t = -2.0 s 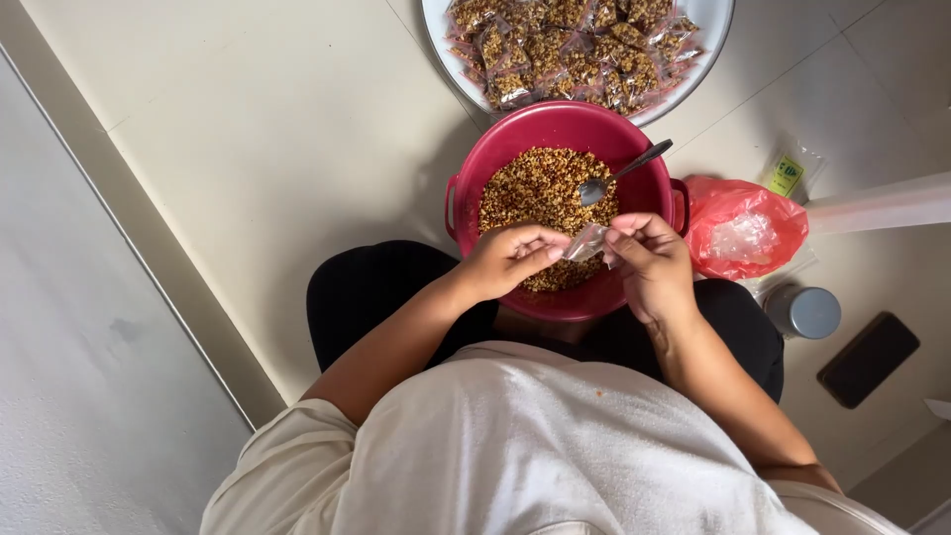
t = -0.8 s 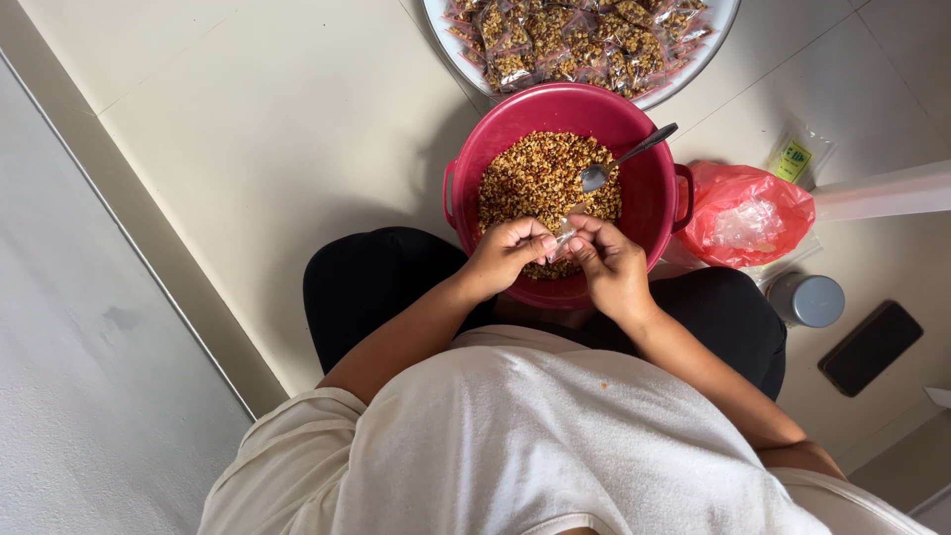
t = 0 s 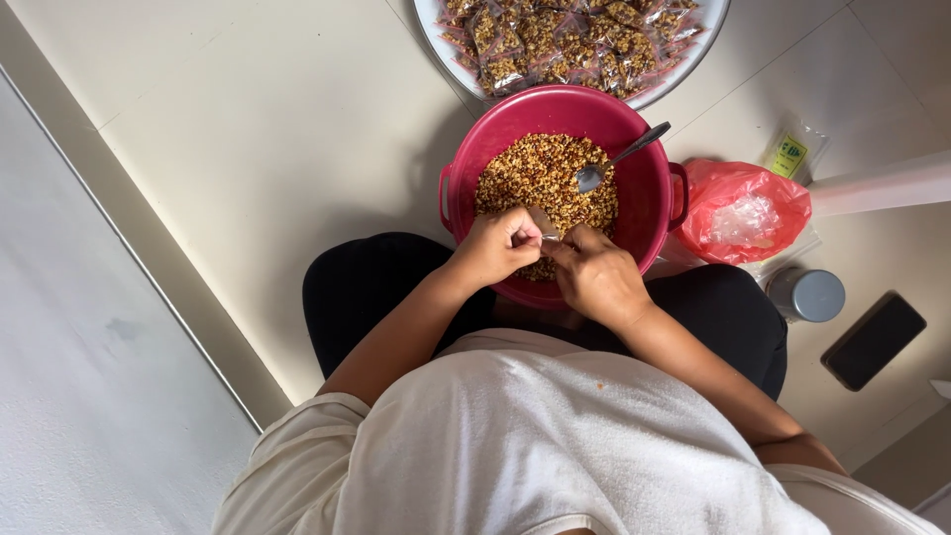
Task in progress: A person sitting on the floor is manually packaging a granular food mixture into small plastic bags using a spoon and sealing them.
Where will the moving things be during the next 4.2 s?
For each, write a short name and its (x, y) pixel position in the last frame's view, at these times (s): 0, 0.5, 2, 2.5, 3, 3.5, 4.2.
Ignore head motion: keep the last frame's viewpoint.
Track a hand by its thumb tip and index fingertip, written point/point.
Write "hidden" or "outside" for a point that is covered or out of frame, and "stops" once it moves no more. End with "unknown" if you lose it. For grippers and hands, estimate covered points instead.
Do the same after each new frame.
metal spoon: (621, 158) (621, 158) (608, 173) (597, 191) (660, 186) (649, 199) (597, 233)
small clear plastic bag: (542, 229) (538, 258) (520, 236) (520, 236) (528, 226) (538, 226) (553, 230)
left hand: (541, 249)/(535, 239) (555, 291)/(556, 243) (547, 261)/(542, 212) (546, 261)/(539, 209) (555, 250)/(547, 197) (561, 246)/(559, 190) (570, 245)/(577, 196)
right hand: (560, 263)/(554, 254) (554, 275)/(555, 272) (618, 165)/(619, 168) (628, 170)/(623, 173) (728, 165)/(729, 155) (698, 178)/(705, 171) (602, 233)/(612, 216)

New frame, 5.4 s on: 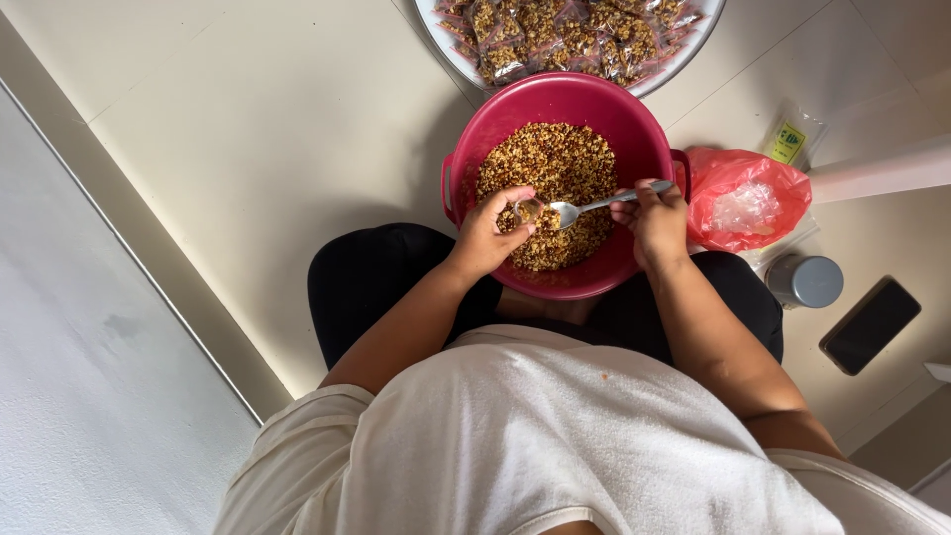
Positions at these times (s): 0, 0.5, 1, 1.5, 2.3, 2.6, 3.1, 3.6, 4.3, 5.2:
metal spoon: (602, 204) (629, 199) (615, 212) (591, 224) (586, 203) (601, 200) (635, 194) (616, 207) (597, 218) (604, 211)
small clear plastic bag: (519, 215) (523, 221) (526, 224) (525, 221) (514, 214) (513, 211) (517, 216) (523, 222) (537, 215) (539, 215)
left hand: (532, 227)/(532, 191) (535, 236)/(532, 194) (538, 237)/(540, 199) (538, 235)/(536, 197) (529, 227)/(525, 185) (527, 223)/(522, 181) (530, 231)/(526, 192) (535, 236)/(538, 196) (551, 223)/(560, 180) (550, 232)/(549, 182)
right hand: (649, 182)/(644, 183) (685, 183)/(685, 177) (649, 201)/(656, 196) (622, 237)/(620, 230) (619, 185)/(611, 190) (644, 181)/(638, 182) (690, 178)/(684, 173) (656, 193)/(655, 186) (592, 231)/(610, 199) (611, 210)/(615, 194)

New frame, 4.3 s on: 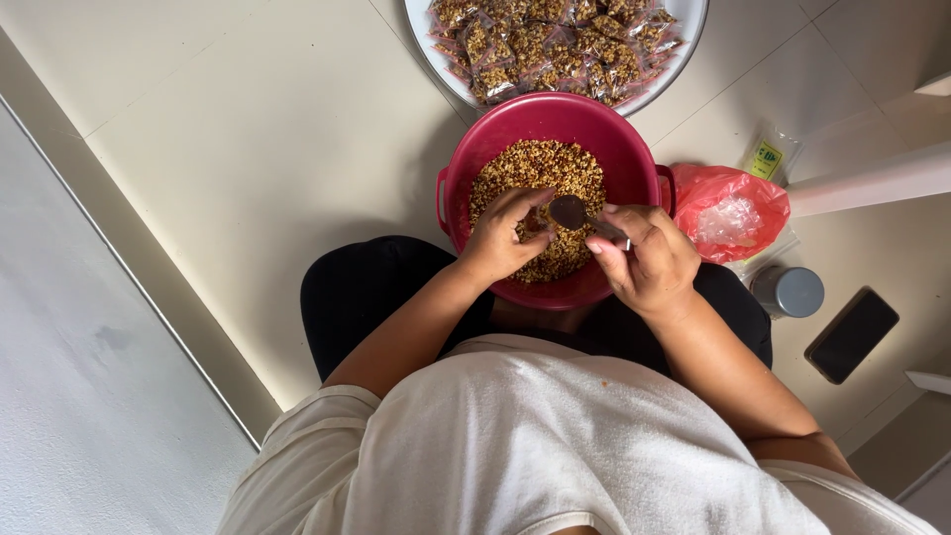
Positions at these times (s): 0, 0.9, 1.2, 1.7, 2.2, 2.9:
metal spoon: (594, 226) (600, 218) (631, 217) stops
small clear plastic bag: (533, 223) (535, 223) (535, 229) (541, 241) (549, 243) (551, 246)
left hand: (547, 231)/(556, 189) (546, 239)/(545, 190) (553, 239)/(555, 195) (553, 249)/(550, 233) stops
right hand: (589, 238)/(606, 207) (606, 219)/(610, 203) (550, 235)/(551, 230) (557, 239)/(570, 249) (559, 239)/(564, 222) (565, 239)/(570, 243)

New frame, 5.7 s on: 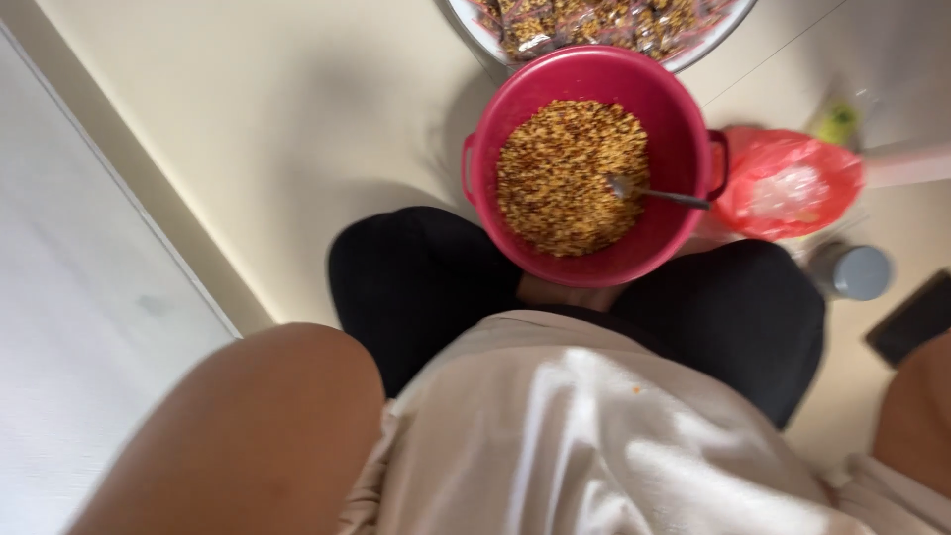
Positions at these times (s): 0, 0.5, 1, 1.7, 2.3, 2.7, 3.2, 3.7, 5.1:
metal spoon: (657, 195) (657, 195) (657, 195) (657, 195) (657, 195) (657, 195) (657, 195) (657, 195) (642, 179)
small clear plastic bag: hidden hidden hidden (831, 143) (578, 205) (562, 201) (554, 208) (547, 222) (530, 199)

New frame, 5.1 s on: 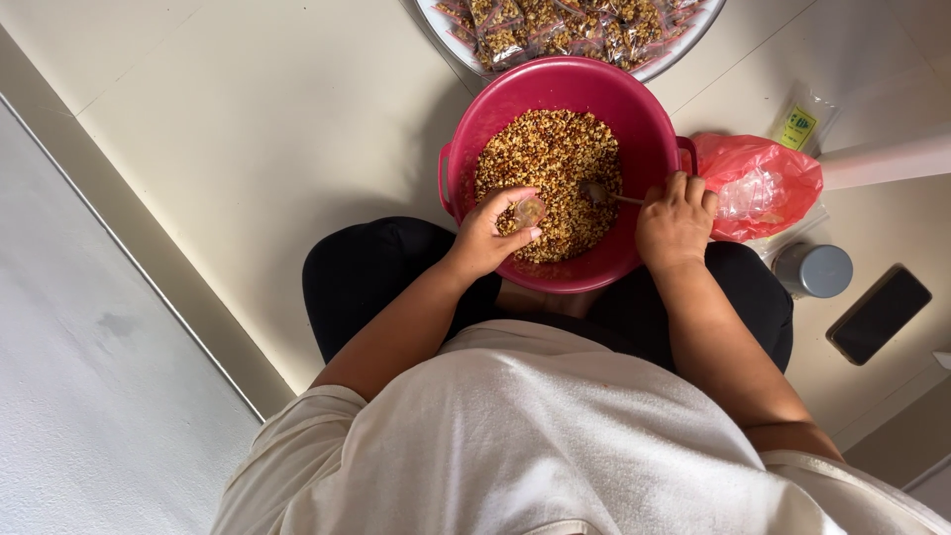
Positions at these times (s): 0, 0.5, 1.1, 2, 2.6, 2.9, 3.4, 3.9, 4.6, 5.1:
metal spoon: (629, 199) (616, 186) (584, 215) (623, 206) (595, 222) (624, 186) (578, 204) (614, 193) (616, 202) (611, 208)
right hand: (653, 206)/(658, 206) (636, 178)/(640, 180) (604, 192)/(601, 198) (662, 187)/(668, 182) (612, 220)/(626, 207) (653, 188)/(653, 182) (598, 189)/(595, 194) (652, 172)/(650, 172) (653, 185)/(659, 180) (642, 193)/(651, 185)

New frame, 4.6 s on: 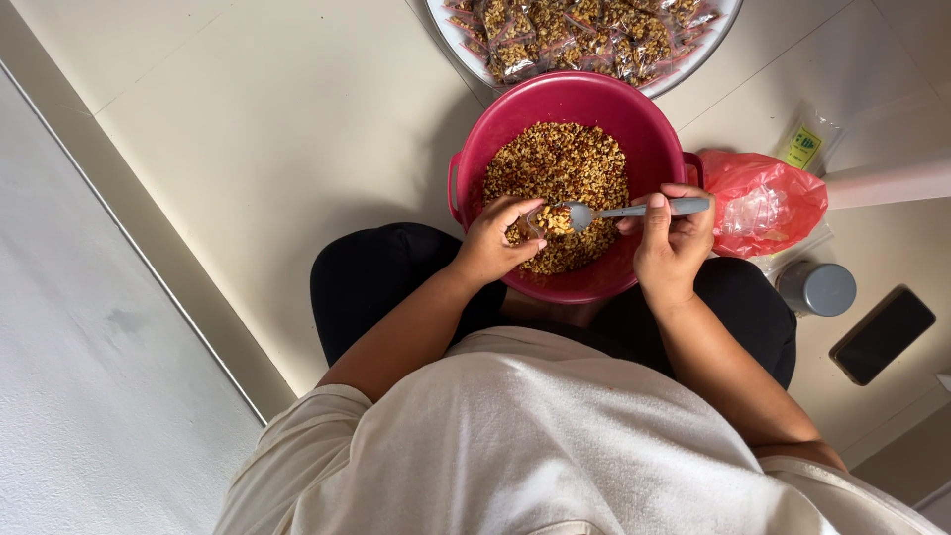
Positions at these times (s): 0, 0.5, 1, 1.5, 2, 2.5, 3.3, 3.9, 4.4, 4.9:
metal spoon: (626, 211) (621, 216) (628, 193) (594, 206) (647, 182) (673, 197) (641, 206) (610, 219) (656, 231) (656, 231)
small clear plastic bag: (526, 226) (530, 228) (529, 222) (549, 210) (536, 211) (542, 214) (543, 219) (538, 218) (537, 225) (551, 239)
left hand: (543, 242)/(541, 200) (543, 245)/(543, 203) (546, 237)/(544, 195) (569, 230)/(564, 178) (556, 231)/(551, 183) (559, 234)/(555, 185) (561, 232)/(561, 185) (553, 236)/(552, 189) (554, 240)/(553, 195) (556, 260)/(556, 233)
right hand: (662, 196)/(668, 191) (652, 202)/(661, 196) (660, 197)/(658, 192) (611, 195)/(605, 202) (695, 168)/(695, 167) (723, 180)/(736, 176) (684, 200)/(696, 190) (620, 217)/(621, 211) (565, 237)/(563, 228) (571, 243)/(573, 245)

